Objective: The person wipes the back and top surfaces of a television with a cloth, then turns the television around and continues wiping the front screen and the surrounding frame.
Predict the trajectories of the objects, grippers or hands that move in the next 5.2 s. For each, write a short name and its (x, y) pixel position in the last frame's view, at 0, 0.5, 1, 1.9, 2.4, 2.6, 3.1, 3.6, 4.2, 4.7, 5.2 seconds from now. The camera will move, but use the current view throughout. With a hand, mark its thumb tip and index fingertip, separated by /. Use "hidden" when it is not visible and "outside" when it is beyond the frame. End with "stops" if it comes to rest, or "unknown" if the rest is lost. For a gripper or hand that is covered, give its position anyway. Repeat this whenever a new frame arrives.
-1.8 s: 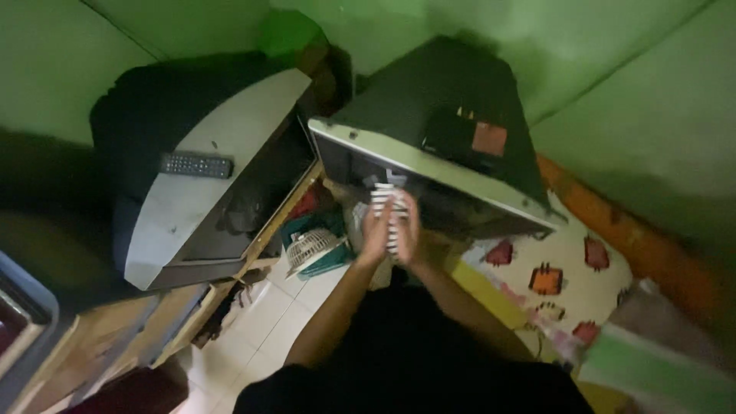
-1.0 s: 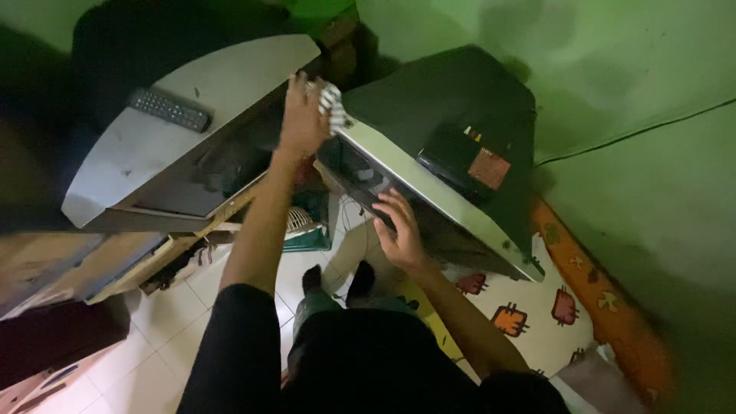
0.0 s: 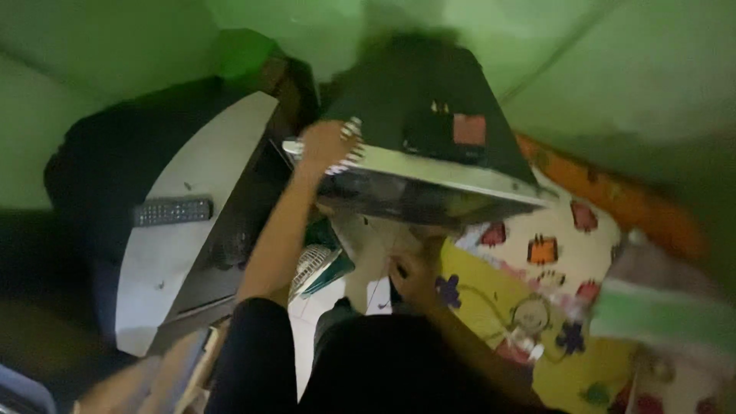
striped cloth: (345, 147) (390, 159) (508, 203) (522, 219) (550, 215) (539, 209) (508, 212) (508, 218) (555, 204) (476, 239) (536, 265)
left hand: (355, 138)/(339, 136) (388, 167)/(389, 149) (400, 173)/(389, 146) (369, 136)/(356, 138) (373, 135)/(358, 131) (421, 152)/(412, 129) (505, 194)/(507, 187) (518, 171)/(524, 175) (554, 164)/(547, 164) (572, 265)/(573, 262) (547, 278)/(560, 257)
right hand: (390, 264)/(390, 257) (405, 238)/(407, 229) (534, 211)/(536, 208) (574, 210)/(568, 213) (579, 213)/(586, 210) (556, 210)/(568, 209) (536, 217)/(551, 196) (512, 224)/(504, 208) (594, 202)/(568, 196) (519, 223)/(491, 215) (495, 230)/(474, 220)

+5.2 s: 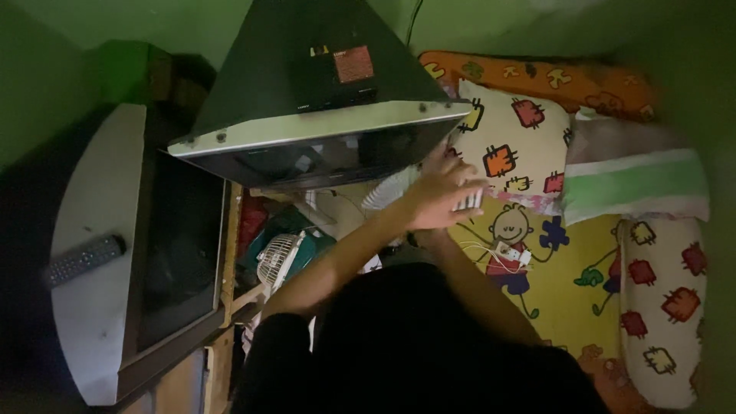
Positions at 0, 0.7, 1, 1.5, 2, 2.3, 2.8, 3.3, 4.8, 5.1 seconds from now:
striped cloth: (466, 198) (460, 126) (443, 140) (415, 131) (461, 140) (433, 138) (466, 131) (478, 116) (356, 157) (316, 151)
left hand: (474, 210)/(483, 184) (268, 105)/(253, 96) (273, 97)/(248, 85) (263, 88)/(245, 77) (297, 107)/(273, 86) (357, 140)/(341, 114) (369, 145)/(358, 118) (367, 145)/(350, 121) (330, 175)/(344, 177) (297, 174)/(315, 169)
right hand: (422, 174)/(399, 170) (441, 115)/(443, 117) (437, 125)/(438, 132) (380, 128)/(386, 124) (396, 140)/(403, 136) (399, 141)/(407, 137) (441, 123)/(440, 125) (437, 107)/(442, 109) (333, 162)/(338, 164) (311, 156)/(310, 159)

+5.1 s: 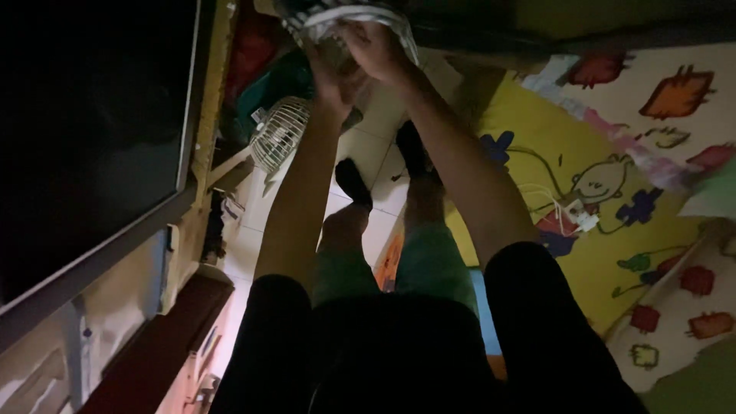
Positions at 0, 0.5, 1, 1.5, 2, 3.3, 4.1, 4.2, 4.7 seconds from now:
striped cloth: (351, 20) (476, 78) (392, 69) (421, 73) (380, 25) (497, 54) hidden hidden hidden
left hand: (308, 47)/(335, 40) (372, 62)/(410, 52) (265, 75)/(294, 42) (310, 68)/(347, 45) (390, 88)/(371, 30) (449, 42)/(442, 16) unknown
right hand: (340, 29)/(336, 29) (500, 74)/(489, 64) (463, 67)/(434, 54) (511, 93)/(481, 59) (436, 68)/(462, 20) (498, 14)/(504, 15) unknown

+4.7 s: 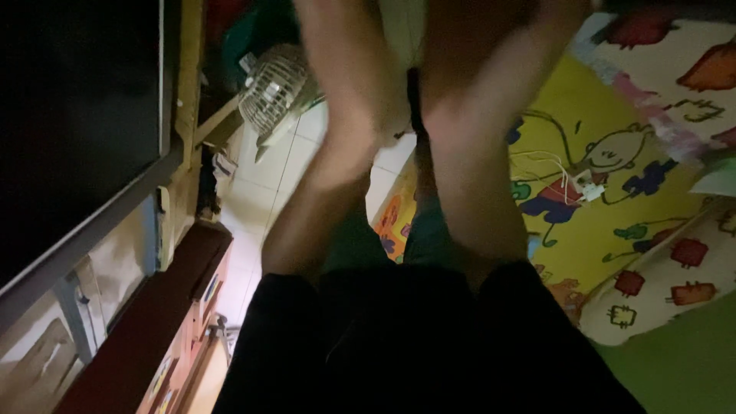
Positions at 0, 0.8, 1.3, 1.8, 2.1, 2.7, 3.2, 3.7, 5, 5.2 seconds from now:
striped cloth: hidden (418, 50) (362, 32) (635, 67) (531, 61) outside outside outside outside outside
left hand: (344, 21)/(367, 9) (343, 35)/(368, 13) (312, 8)/outside (570, 95)/(590, 32) (532, 72)/(538, 0) outside unknown
right hand: (541, 8)/outside (482, 53)/(467, 42) (399, 32)/(382, 27) (514, 54)/(499, 42) (510, 27)/(495, 14) outside outside outside (409, 50)/(445, 24) (408, 42)/(440, 18)

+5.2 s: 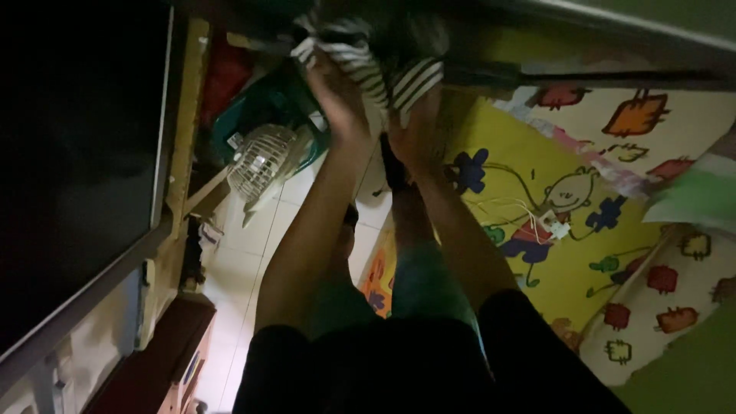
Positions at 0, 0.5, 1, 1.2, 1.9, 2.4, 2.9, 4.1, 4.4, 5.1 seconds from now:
striped cloth: (377, 71) (363, 50) (543, 126) (451, 93) (378, 9) outside (366, 170) (423, 45) outside outside
left hand: (316, 69)/(319, 39) (400, 81)/(367, 27) (487, 136)/(497, 114) (430, 123)/(430, 105) (350, 5)/outside (268, 12)/outside (347, 127)/(358, 103) (213, 41)/outside (194, 48)/outside (112, 34)/outside
right hand: (393, 107)/(416, 87) (423, 84)/(419, 80) (476, 103)/(467, 101) (438, 101)/(426, 96) (415, 93)/(469, 59) (409, 189)/(407, 175) (375, 151)/(397, 99) (412, 90)/(420, 68) (213, 27)/outside (248, 17)/outside

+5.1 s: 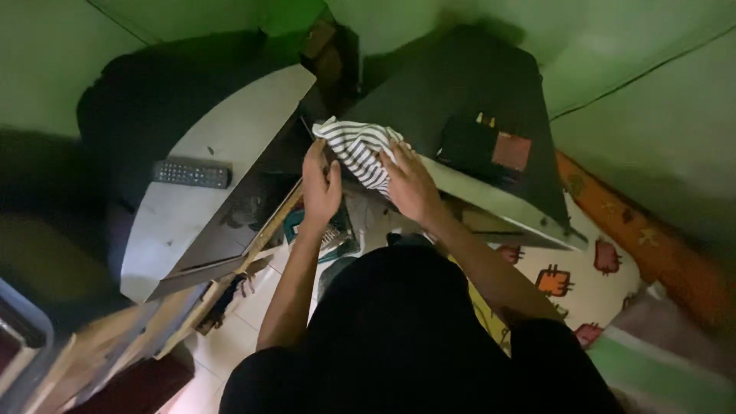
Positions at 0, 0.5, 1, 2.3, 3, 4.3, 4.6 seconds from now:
striped cloth: (360, 149) (298, 130) (323, 134) (294, 135) (302, 131) (291, 142) (301, 145)
left hand: (335, 164)/(322, 143) (323, 169)/(310, 149) (314, 181)/(314, 171) (310, 158)/(303, 134) (303, 143)/(312, 133) (292, 132)/(300, 122) (309, 145)/(317, 145)
right hand: (392, 174)/(382, 150) (314, 135)/(317, 114) (357, 149)/(348, 126) (315, 134)/(305, 126) (314, 131)/(315, 120) (309, 115)/(310, 104) (298, 124)/(305, 110)

